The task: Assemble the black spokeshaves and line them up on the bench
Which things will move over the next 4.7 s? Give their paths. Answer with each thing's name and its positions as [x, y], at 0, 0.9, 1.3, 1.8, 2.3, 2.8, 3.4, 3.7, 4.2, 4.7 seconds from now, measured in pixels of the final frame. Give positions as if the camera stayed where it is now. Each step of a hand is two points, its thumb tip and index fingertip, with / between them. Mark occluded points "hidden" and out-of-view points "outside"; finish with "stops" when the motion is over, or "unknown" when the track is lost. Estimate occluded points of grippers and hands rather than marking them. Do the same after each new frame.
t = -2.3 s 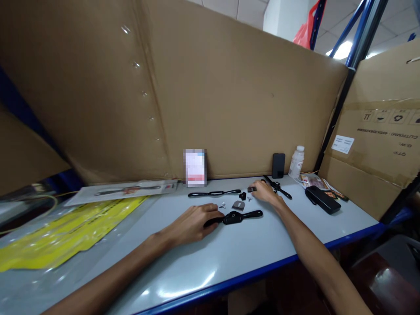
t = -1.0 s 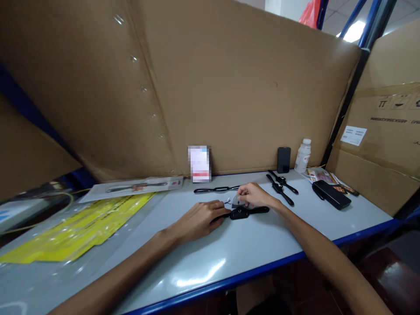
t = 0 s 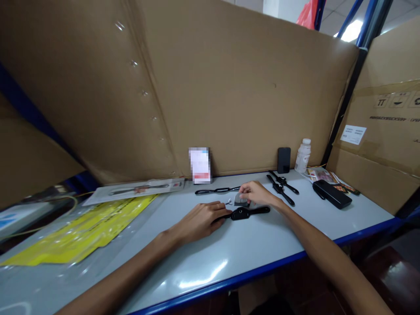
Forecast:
right hand: [241, 198]/[239, 198] [241, 203]/[239, 204] [242, 205]/[240, 206] [240, 207]/[240, 209] [240, 208]/[240, 209] [244, 216]/[235, 211] unknown

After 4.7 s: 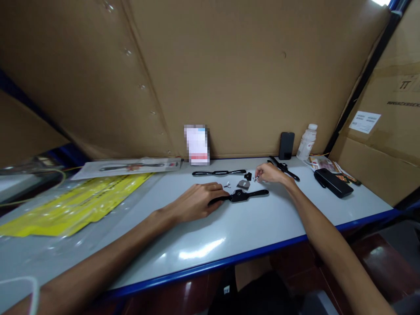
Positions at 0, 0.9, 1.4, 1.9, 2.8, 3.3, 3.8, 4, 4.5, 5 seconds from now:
silver thumb screw: [255, 179] [241, 188] [239, 191] [238, 189] [239, 190] [239, 191] [239, 193] [240, 193] [240, 193] hidden
right hand: [259, 181]/[256, 181] [246, 186]/[246, 185] [245, 189]/[245, 190] [242, 191]/[243, 192] [238, 190]/[239, 192] unknown

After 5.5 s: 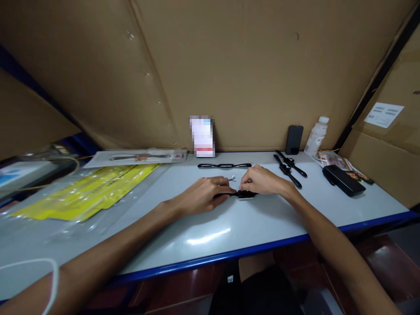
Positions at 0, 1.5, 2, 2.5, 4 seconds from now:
right hand: [245, 187]/[249, 195] [253, 189]/[249, 189] [259, 198]/[251, 193] [256, 194]/[248, 191] [248, 186]/[244, 187]

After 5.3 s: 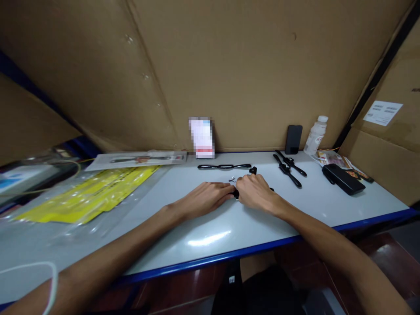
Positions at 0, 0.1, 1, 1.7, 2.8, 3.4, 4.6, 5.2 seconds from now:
black spokeshave: [240, 192] [240, 192] [277, 173] [274, 165] stops
black spokeshave: [225, 166] [225, 166] [226, 167] [227, 186] [236, 198] [235, 197] [243, 196] [243, 197]
steel spokeshave blade: [248, 179] [248, 179] [248, 179] [248, 179] hidden [255, 176] [243, 193] [242, 193]
black cap iron: [253, 170] [253, 170] [253, 170] [254, 171] [242, 180] [241, 183] stops
left hand: [230, 194]/[231, 197] [230, 194]/[233, 196] [216, 174]/[222, 164] [221, 185]/[227, 183] [233, 197]/[229, 197] [225, 201]/[223, 197] [227, 196]/[234, 197] [228, 196]/[233, 197]

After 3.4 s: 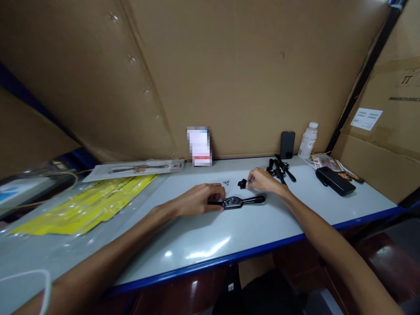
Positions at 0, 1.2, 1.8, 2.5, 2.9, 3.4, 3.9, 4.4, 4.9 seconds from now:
steel spokeshave blade: [251, 181] [239, 197] [239, 198] [240, 198] [240, 198] [240, 198] [240, 198] [240, 198] hidden
black cap iron: [242, 184] [242, 184] [242, 184] [234, 190] [240, 188] [244, 183] [242, 186] [241, 185] [240, 199]
left hand: [222, 206]/[220, 203] [225, 201]/[231, 202] stops
right hand: [247, 189]/[248, 183] [241, 195]/[240, 197] [241, 196]/[240, 198] [241, 191]/[233, 187] [246, 190]/[244, 188] [247, 177]/[250, 177] [240, 180]/[252, 184] [243, 183]/[243, 185] [239, 193]/[240, 196]

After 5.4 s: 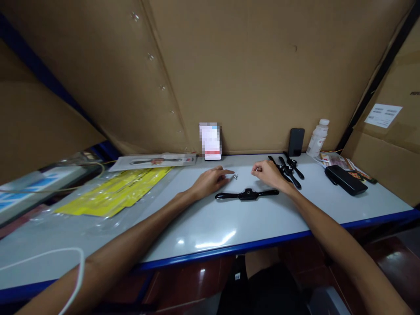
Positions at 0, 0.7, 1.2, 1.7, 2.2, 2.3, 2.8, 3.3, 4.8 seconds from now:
silver thumb screw: [235, 177] [240, 177] [246, 184] [245, 189] [245, 188] [245, 188] [245, 187] hidden hidden
left hand: [229, 179]/[234, 175] [236, 179]/[238, 180] [238, 199]/[244, 190] [235, 196]/[242, 194] [236, 195]/[238, 196] [236, 195]/[237, 196] [237, 196]/[245, 191] [238, 194]/[246, 190] [237, 194]/[241, 192]
right hand: [253, 172]/[252, 174] [238, 180]/[239, 181] [248, 186]/[249, 187] [249, 188]/[246, 192] [251, 188]/[246, 192] [251, 188]/[246, 192] [249, 188]/[246, 190] [248, 188]/[247, 188] [243, 185]/[246, 191]

